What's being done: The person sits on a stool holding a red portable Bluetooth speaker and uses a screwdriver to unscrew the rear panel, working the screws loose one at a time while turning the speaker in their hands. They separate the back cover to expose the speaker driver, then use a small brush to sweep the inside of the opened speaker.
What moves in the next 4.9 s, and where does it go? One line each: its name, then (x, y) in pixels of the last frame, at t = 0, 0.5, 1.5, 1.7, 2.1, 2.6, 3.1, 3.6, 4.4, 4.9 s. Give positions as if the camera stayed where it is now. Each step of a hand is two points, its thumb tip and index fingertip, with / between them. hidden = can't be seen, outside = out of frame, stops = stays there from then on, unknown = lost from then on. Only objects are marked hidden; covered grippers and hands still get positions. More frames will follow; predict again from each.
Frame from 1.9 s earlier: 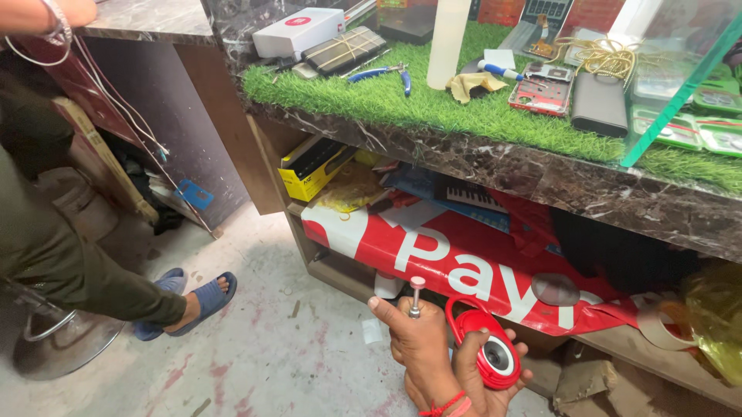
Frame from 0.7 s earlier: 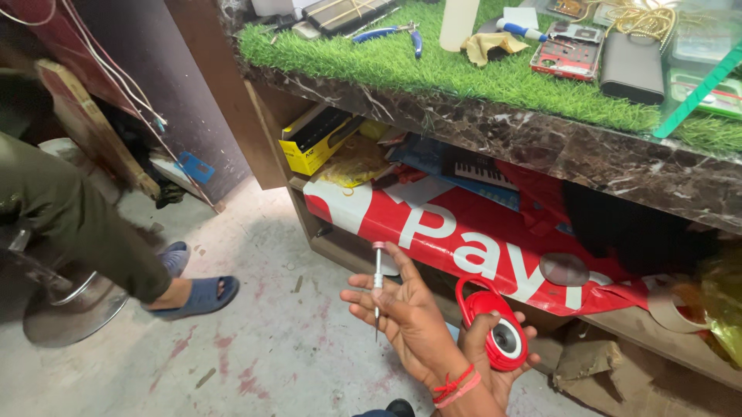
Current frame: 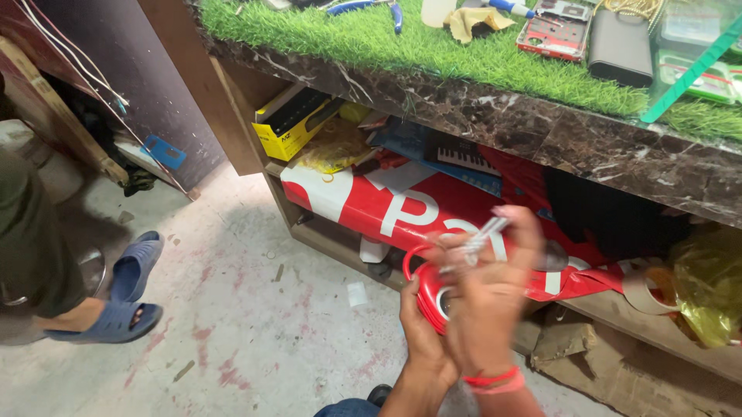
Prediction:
red portable Bluetooth speaker: (434, 295) (474, 308) (453, 288) (446, 288) (451, 286) (470, 277) (469, 288) (463, 287) (476, 288) (468, 287)
silver screwdriver with pink cap: (475, 244) (544, 261) (493, 276) (479, 273) (247, 207) (59, 57) outside outside outside outside
left hand: (415, 279)/(449, 261) (433, 275)/(480, 267) (437, 273)/(470, 268) (430, 268)/(474, 264) (420, 252)/(464, 252) outside outside outside/(13, 137) outside outside
right hand: (454, 256)/(499, 219) (507, 262)/(591, 240) (466, 281)/(538, 255) (448, 284)/(521, 233) (219, 218)/(212, 204) outside/(52, 26) outside outside outside (43, 120)/(37, 106)

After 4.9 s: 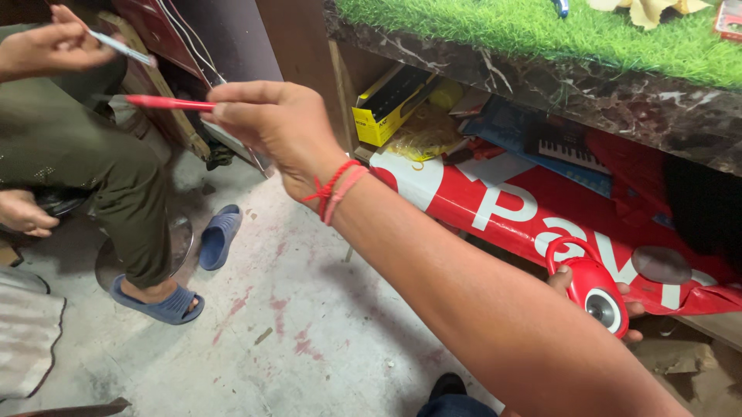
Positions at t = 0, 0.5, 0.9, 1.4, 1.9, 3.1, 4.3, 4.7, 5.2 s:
red portable Bluetooth speaker: (594, 295) (594, 302) (554, 288) (564, 286) (570, 289) (563, 289) (541, 295) (531, 301) (520, 303)
slim all-red screwdriver: (168, 103) (361, 161) (587, 248) (610, 273) (615, 276) (623, 276) hidden hidden hidden
left hand: (113, 76)/(149, 111) (422, 201)/(451, 195) (539, 272)/(571, 263) (545, 266)/(567, 257) (555, 266)/(582, 265) (540, 264)/(572, 261) (521, 266)/(549, 255) (512, 270)/(537, 264) (510, 267)/(528, 268)
right hand: (221, 107)/(214, 94) (387, 157)/(389, 139) (624, 247)/(615, 223) (649, 273)/(644, 253) (650, 273)/(644, 248) (654, 278)/(660, 249) outside outside outside

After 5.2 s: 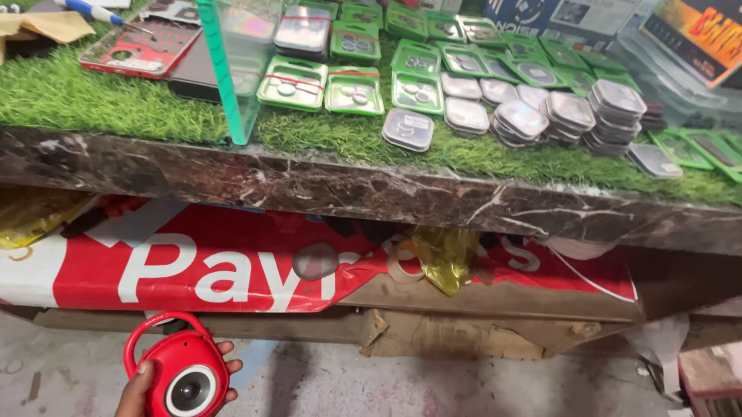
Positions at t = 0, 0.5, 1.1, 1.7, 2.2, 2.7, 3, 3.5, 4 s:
red portable Bluetooth speaker: (185, 376) (186, 377) (189, 377) (193, 381) (197, 380) (221, 366) (215, 354) (187, 341) (206, 319)
red screwdriver with beige band and white cap: hidden hidden hidden hidden hidden hidden (229, 290) (225, 320) hidden
left hand: (143, 349)/(199, 323) (149, 353)/(197, 331) (151, 353)/(199, 331) (153, 358)/(199, 331) (158, 360)/(206, 331) (186, 348)/(231, 327) (177, 335)/(230, 318) (131, 325)/(196, 297) (150, 305)/(204, 276)
right hand: (708, 205)/(697, 213) (712, 221)/(701, 227) (699, 224)/(689, 228) (702, 236)/(693, 237) unknown

